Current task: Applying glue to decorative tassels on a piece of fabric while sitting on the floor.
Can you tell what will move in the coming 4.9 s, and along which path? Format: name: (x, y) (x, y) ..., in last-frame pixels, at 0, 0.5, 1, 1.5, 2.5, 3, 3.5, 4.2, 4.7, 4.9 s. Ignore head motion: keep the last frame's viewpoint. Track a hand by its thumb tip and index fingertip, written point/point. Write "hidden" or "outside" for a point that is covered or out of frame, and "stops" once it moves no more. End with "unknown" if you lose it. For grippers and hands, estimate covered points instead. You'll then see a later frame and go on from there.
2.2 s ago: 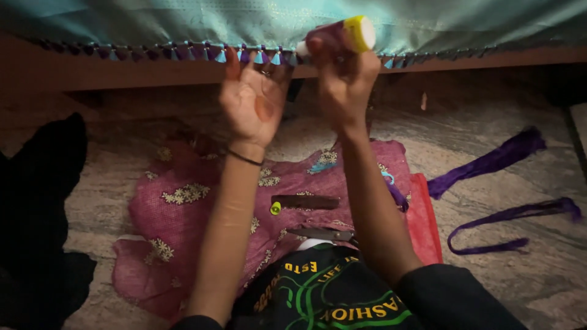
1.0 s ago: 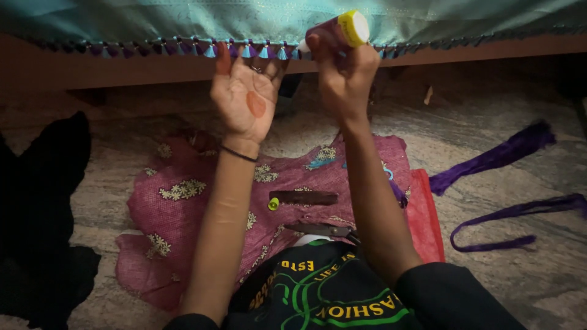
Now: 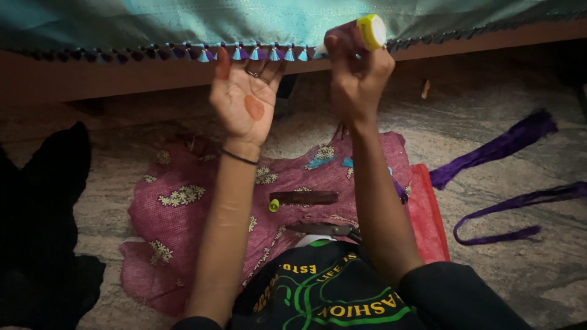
purple and yellow glue bottle: (354, 38) (358, 35) (364, 39) (378, 43) (388, 47) (400, 55) (410, 52) (411, 49) (410, 52) (405, 57)
teal fabric with tassel edge: (275, 23) (279, 20) (282, 21) (281, 22) (284, 21) (286, 18) (273, 7) (274, 8) (280, 6) (287, 8)
left hand: (217, 57)/(256, 41) (218, 59)/(250, 45) (217, 58)/(250, 41) (213, 59)/(248, 41) (216, 60)/(249, 47) (233, 72)/(254, 67) (251, 68)/(250, 65) (262, 70)/(264, 70) (254, 62)/(266, 60) (268, 52)/(291, 54)
right hand: (333, 37)/(331, 36) (338, 37)/(340, 37) (342, 41)/(347, 39) (357, 40)/(359, 43) (371, 50)/(381, 47) (408, 48)/(398, 52) (422, 44)/(408, 44) (424, 42)/(405, 44) (425, 44)/(405, 45) (420, 51)/(401, 53)

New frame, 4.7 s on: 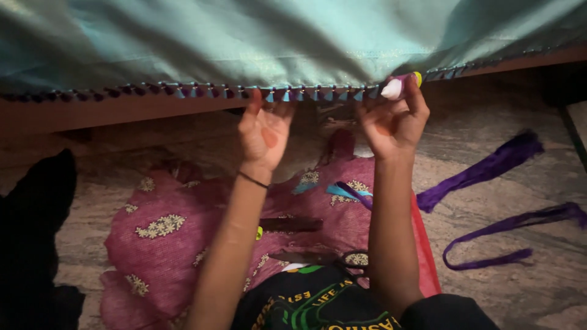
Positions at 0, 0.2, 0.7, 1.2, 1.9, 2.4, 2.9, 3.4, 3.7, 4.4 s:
purple and yellow glue bottle: (402, 85) (398, 91) (397, 88) (363, 84) (382, 80) (378, 82) (386, 80) (394, 83) (399, 82) (414, 84)
teal fabric with tassel edge: (280, 43) (286, 45) (285, 49) (285, 53) (289, 56) (295, 56) stops
left hand: (255, 95)/(266, 93) (269, 86)/(291, 88) (270, 98)/(293, 101) (260, 94)/(289, 100) (257, 97)/(290, 90) stops
right hand: (416, 79)/(397, 79) (412, 85)/(394, 87) (389, 91)/(382, 83) (339, 89)/(343, 74) (364, 85)/(364, 74) (354, 85)/(355, 76) (368, 86)/(371, 74) (373, 84)/(378, 74) (379, 83)/(382, 77) (395, 84)/(403, 76)

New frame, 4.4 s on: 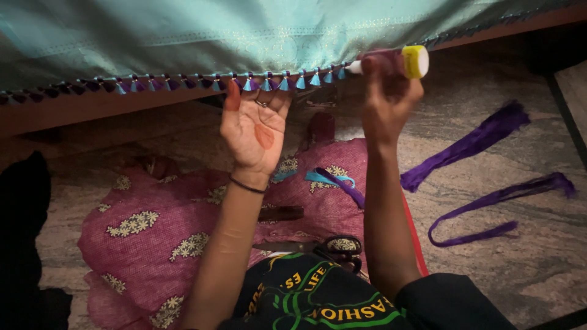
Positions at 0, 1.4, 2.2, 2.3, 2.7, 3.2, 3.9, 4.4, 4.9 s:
purple and yellow glue bottle: (390, 63) (407, 76) (427, 67) (418, 67) (409, 68) (422, 71) (423, 69) (429, 67) (433, 71)
teal fabric with tassel edge: (264, 37) (268, 34) (287, 34) (287, 37) (287, 40) (290, 40) (288, 37) (280, 38) (280, 37)
left hand: (227, 87)/(260, 74) (233, 86)/(258, 74) (340, 88)/(350, 85) (342, 90)/(350, 91) (342, 89)/(343, 108) (343, 87)/(352, 92) (338, 89)/(346, 101) (332, 93)/(328, 124) (330, 93)/(324, 125)
right hand: (370, 64)/(378, 56) (384, 70)/(390, 64) (409, 70)/(404, 61) (404, 70)/(401, 59) (387, 73)/(383, 65) (404, 73)/(404, 61) (403, 70)/(407, 58) (408, 67)/(408, 57) (412, 69)/(416, 58)

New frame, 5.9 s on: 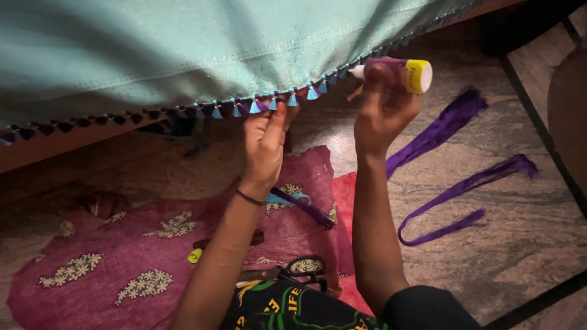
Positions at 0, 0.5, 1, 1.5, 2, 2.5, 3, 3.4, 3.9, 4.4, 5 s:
purple and yellow glue bottle: (394, 74) (389, 71) (405, 74) (432, 34) (440, 34) (428, 36) (428, 33) (429, 35) (429, 34) (431, 37) (398, 85)
teal fabric with tassel edge: (225, 50) (224, 47) (218, 45) (216, 39) (215, 25) (206, 23) (198, 25) (195, 28) (190, 32) (201, 33) (197, 52)
left hand: (280, 109)/(282, 139) (279, 105)/(286, 131) (257, 113)/(269, 97) (255, 102)/(266, 97) (221, 81)/(248, 80) (249, 107)/(244, 126) (266, 102)/(278, 101) (213, 98)/(221, 85) (245, 97)/(246, 100) (205, 109)/(236, 87) (196, 117)/(248, 107)
right hand: (373, 70)/(374, 66) (369, 68)/(372, 62) (415, 67)/(398, 62) (456, 28)/(430, 26) (467, 23)/(437, 25) (450, 25)/(422, 17) (451, 21)/(422, 20) (452, 28)/(424, 23) (450, 27)/(425, 23) (454, 28)/(427, 27) (379, 89)/(365, 86)

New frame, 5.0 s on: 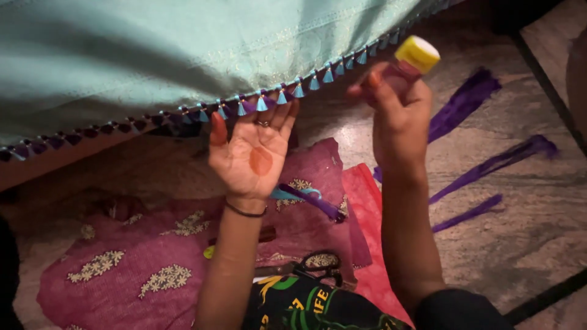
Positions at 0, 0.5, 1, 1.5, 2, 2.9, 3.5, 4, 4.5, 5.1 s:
purple and yellow glue bottle: (404, 70) (419, 76) (396, 93) (337, 122) (331, 120) (357, 111) (359, 109) (409, 100) (456, 65) (453, 44)
teal fabric with tassel edge: (206, 52) (203, 71) (198, 77) (195, 82) (193, 85) (189, 83) (196, 75) (198, 72) (231, 54) (222, 40)
left hand: (209, 115)/(258, 103) (203, 129)/(263, 114) (207, 144)/(260, 117) (213, 151)/(263, 118) (218, 150)/(265, 122) (213, 148)/(258, 117) (203, 148)/(257, 117) (214, 131)/(257, 116) (209, 121)/(270, 121) (214, 127)/(219, 102)
right hand: (385, 76)/(371, 74) (422, 86)/(405, 68) (388, 105)/(390, 83) (317, 133)/(335, 109) (308, 127)/(326, 104) (335, 117)/(355, 93) (334, 113)/(355, 97) (412, 100)/(415, 87) (484, 54)/(458, 57) (482, 27)/(463, 35)

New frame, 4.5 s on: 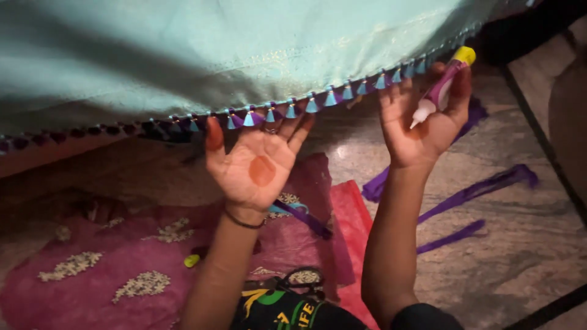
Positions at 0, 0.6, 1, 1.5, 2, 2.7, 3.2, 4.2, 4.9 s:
purple and yellow glue bottle: (444, 84) (442, 64) (435, 68) (432, 70) (427, 69) (429, 75) (417, 82) (390, 47) (388, 51)
teal fabric with tassel edge: (229, 55) (220, 41) (220, 43) (225, 45) (224, 45) (233, 49) (239, 42) (221, 36) (226, 33)
left hand: (203, 119)/(264, 124) (207, 126)/(213, 101) (233, 114)/(228, 102) (227, 114)/(224, 103) (190, 115)/(231, 100) (207, 113)/(244, 101) (269, 88)/(311, 87) (268, 77)/(321, 72) (266, 82)/(325, 73)
right hand: (470, 76)/(446, 76) (469, 51)/(451, 56) (459, 56)/(446, 60) (455, 57)/(443, 63) (451, 56)/(437, 57) (453, 61)/(439, 63) (437, 70)/(424, 69) (371, 56)/(364, 39) (366, 57)/(365, 37)

